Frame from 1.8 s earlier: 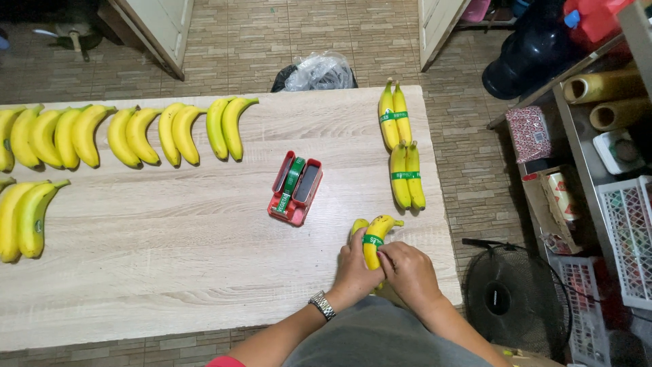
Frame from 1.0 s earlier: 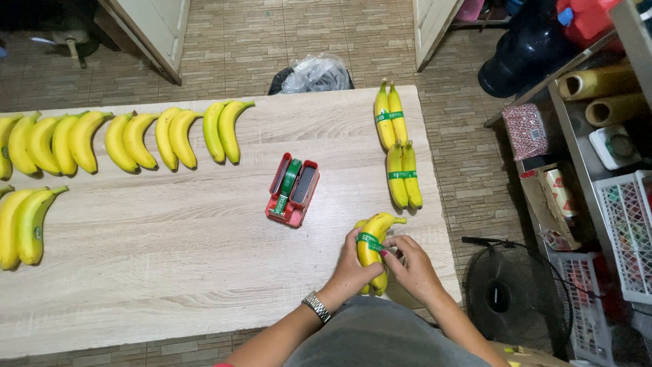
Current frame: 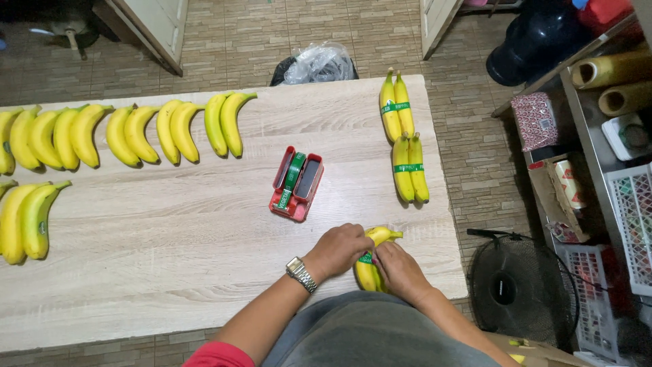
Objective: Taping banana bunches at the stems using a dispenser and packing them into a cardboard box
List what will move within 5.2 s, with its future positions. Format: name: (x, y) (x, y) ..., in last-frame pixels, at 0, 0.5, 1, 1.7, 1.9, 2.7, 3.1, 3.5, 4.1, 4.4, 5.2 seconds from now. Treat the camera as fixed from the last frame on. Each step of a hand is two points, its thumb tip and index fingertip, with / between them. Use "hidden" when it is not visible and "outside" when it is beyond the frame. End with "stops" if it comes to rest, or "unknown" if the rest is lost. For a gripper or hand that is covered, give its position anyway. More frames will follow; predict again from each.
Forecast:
left hand: (361, 251)/(370, 248) (364, 254)/(368, 256) (365, 252)/(368, 256) (368, 258)/(367, 258) (368, 257)/(367, 259) (364, 259)/(365, 260) (366, 259)/(368, 258) (363, 258)/(365, 256) (365, 262)/(381, 236) stops
right hand: (375, 261)/(377, 260) (374, 265)/(378, 262) (377, 263)/(379, 264) (376, 263)/(378, 266) (381, 260)/(383, 263) (374, 266)/(375, 264) (373, 266)/(372, 263) (374, 269)/(371, 270) (368, 272)/(370, 270) (367, 271)/(367, 272) (364, 273)/(366, 264)

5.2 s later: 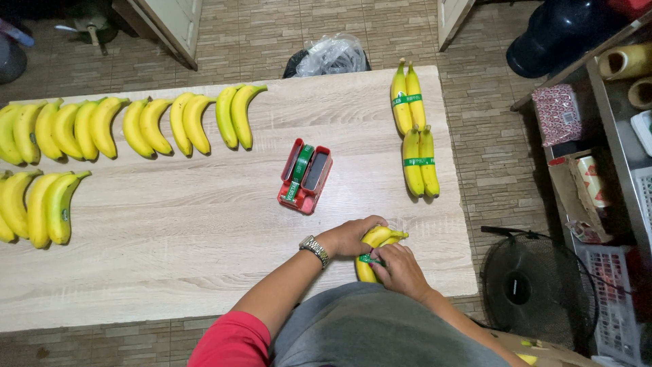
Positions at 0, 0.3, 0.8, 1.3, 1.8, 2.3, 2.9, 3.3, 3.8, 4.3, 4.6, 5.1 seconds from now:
yellow banana: (365, 254) (364, 253) (361, 253) (353, 260) (350, 262) (342, 260) (335, 269) (351, 248) (348, 260) (347, 239) (354, 257) (363, 259)
greenish-yellow banana: hidden hidden (389, 243) (383, 254) (381, 238) (377, 245) (365, 240) (398, 194) (384, 215) (368, 199) (375, 208) (383, 197)
yellow banana with green tinge: hidden hidden (377, 261) (367, 258) (373, 265) (365, 266) (365, 269) (373, 248) (360, 257) (368, 251) (363, 242) (385, 233)
strip of green printed tape: (367, 259) (365, 258) (371, 254) (400, 261) (397, 257) (388, 263) (387, 252) (393, 230) (391, 261) (415, 282) (445, 291) (445, 261)
left hand: (370, 251)/(386, 227) (369, 251)/(385, 227) (365, 248)/(378, 222) (366, 241)/(366, 214) (383, 246)/(379, 229) (363, 245)/(370, 217) (370, 242)/(365, 231) (367, 193)/(364, 199) (364, 214)/(355, 217) (352, 204)/(360, 212) (351, 209)/(343, 211) (366, 209)/(361, 216)
right hand: (372, 266)/(374, 257) (374, 265)/(375, 261) (386, 262)/(382, 251) (415, 258)/(415, 258) (410, 246)/(411, 249) (385, 254)/(384, 255) (385, 259)/(382, 240) (403, 237)/(397, 234) (408, 266)/(395, 262) (432, 302)/(427, 306) (465, 297)/(457, 300) (444, 264)/(443, 254)

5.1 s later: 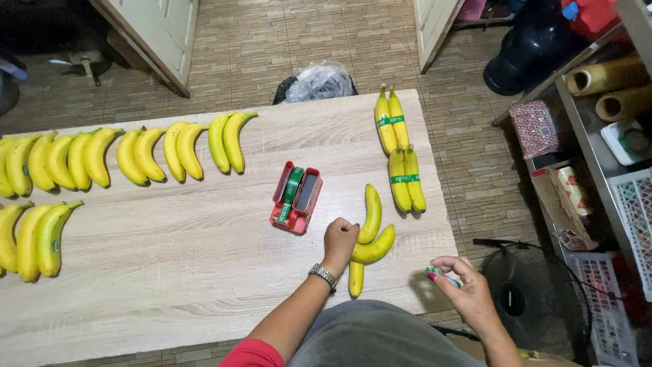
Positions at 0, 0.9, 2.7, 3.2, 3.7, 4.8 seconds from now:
yellow banana with green tinge: (376, 249) hidden hidden hidden hidden (383, 273)
strip of green printed tape: (435, 273) (377, 247) (277, 81) hidden hidden hidden
left hand: (356, 226)/(352, 233) (377, 233)/(377, 221) (281, 74)/(284, 69) (309, 79)/(306, 88) (312, 54)/(320, 34) (326, 250)/(335, 245)
right hand: (434, 277)/(433, 267) (386, 260)/(382, 255) unknown

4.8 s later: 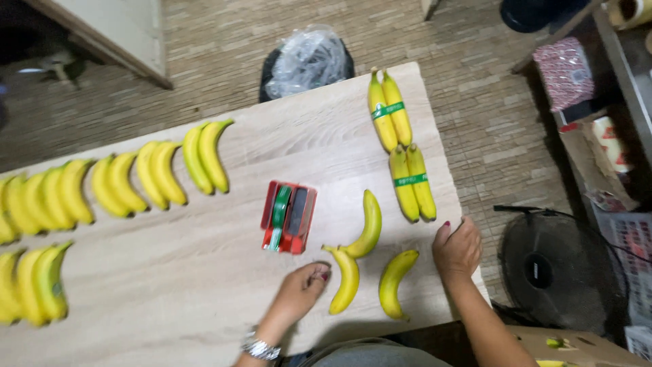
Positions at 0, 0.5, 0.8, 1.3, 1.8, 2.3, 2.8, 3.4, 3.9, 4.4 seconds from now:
yellow banana: (347, 278) (342, 265) (315, 302) (293, 316) (282, 313) (273, 319) (278, 314) (287, 310) (286, 313) (289, 306)
greenish-yellow banana: (370, 227) (367, 229) (352, 246) (330, 287) (312, 300) (294, 312) (293, 316) (303, 313) (301, 317) (304, 308)
yellow banana with green tinge: (392, 280) (392, 280) (392, 280) (392, 280) (392, 280) (392, 280) (392, 280) (381, 280) (353, 277) (351, 292)
left hand: (322, 279)/(332, 270) (356, 283)/(336, 270) (310, 310)/(312, 285) (289, 307)/(295, 297) (278, 300)/(286, 289) (243, 295)/(290, 278) (258, 284)/(297, 282) (266, 282)/(304, 282) (290, 309)/(305, 289) (294, 302)/(307, 283)
right hand: (447, 226)/(467, 218) (373, 241)/(356, 226) (364, 265)/(358, 238) (323, 287)/(328, 271) (305, 292)/(313, 277) (294, 301)/(301, 283) (323, 298)/(320, 276) (370, 286)/(389, 271) (361, 297)/(348, 285) (350, 289)/(357, 277)

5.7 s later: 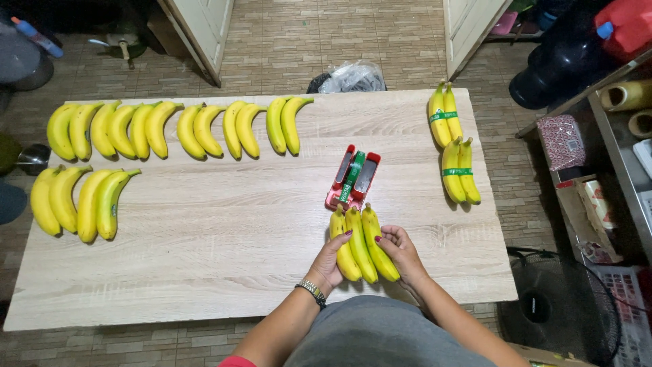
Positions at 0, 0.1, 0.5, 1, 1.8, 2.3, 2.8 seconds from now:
yellow banana: (341, 247) (341, 247) (338, 248) (336, 250) (341, 250) (354, 259) (342, 260)
greenish-yellow banana: (358, 246) (358, 246) (355, 244) (352, 248) (358, 249) (363, 258) (352, 258)
yellow banana with green tinge: (376, 245) (376, 245) (371, 241) (370, 246) (377, 248) (374, 253) (365, 254)
left hand: (355, 230)/(355, 222) (355, 231)/(354, 221) (350, 228)/(349, 221) (346, 232)/(348, 225) (349, 237)/(344, 229) (361, 235)/(347, 240) (346, 234)/(334, 248)
right hand: (377, 237)/(383, 228) (378, 237)/(381, 230) (369, 253)/(373, 225) (380, 244)/(372, 229) (378, 237)/(364, 237) (368, 241)/(358, 237) (362, 242)/(348, 231)

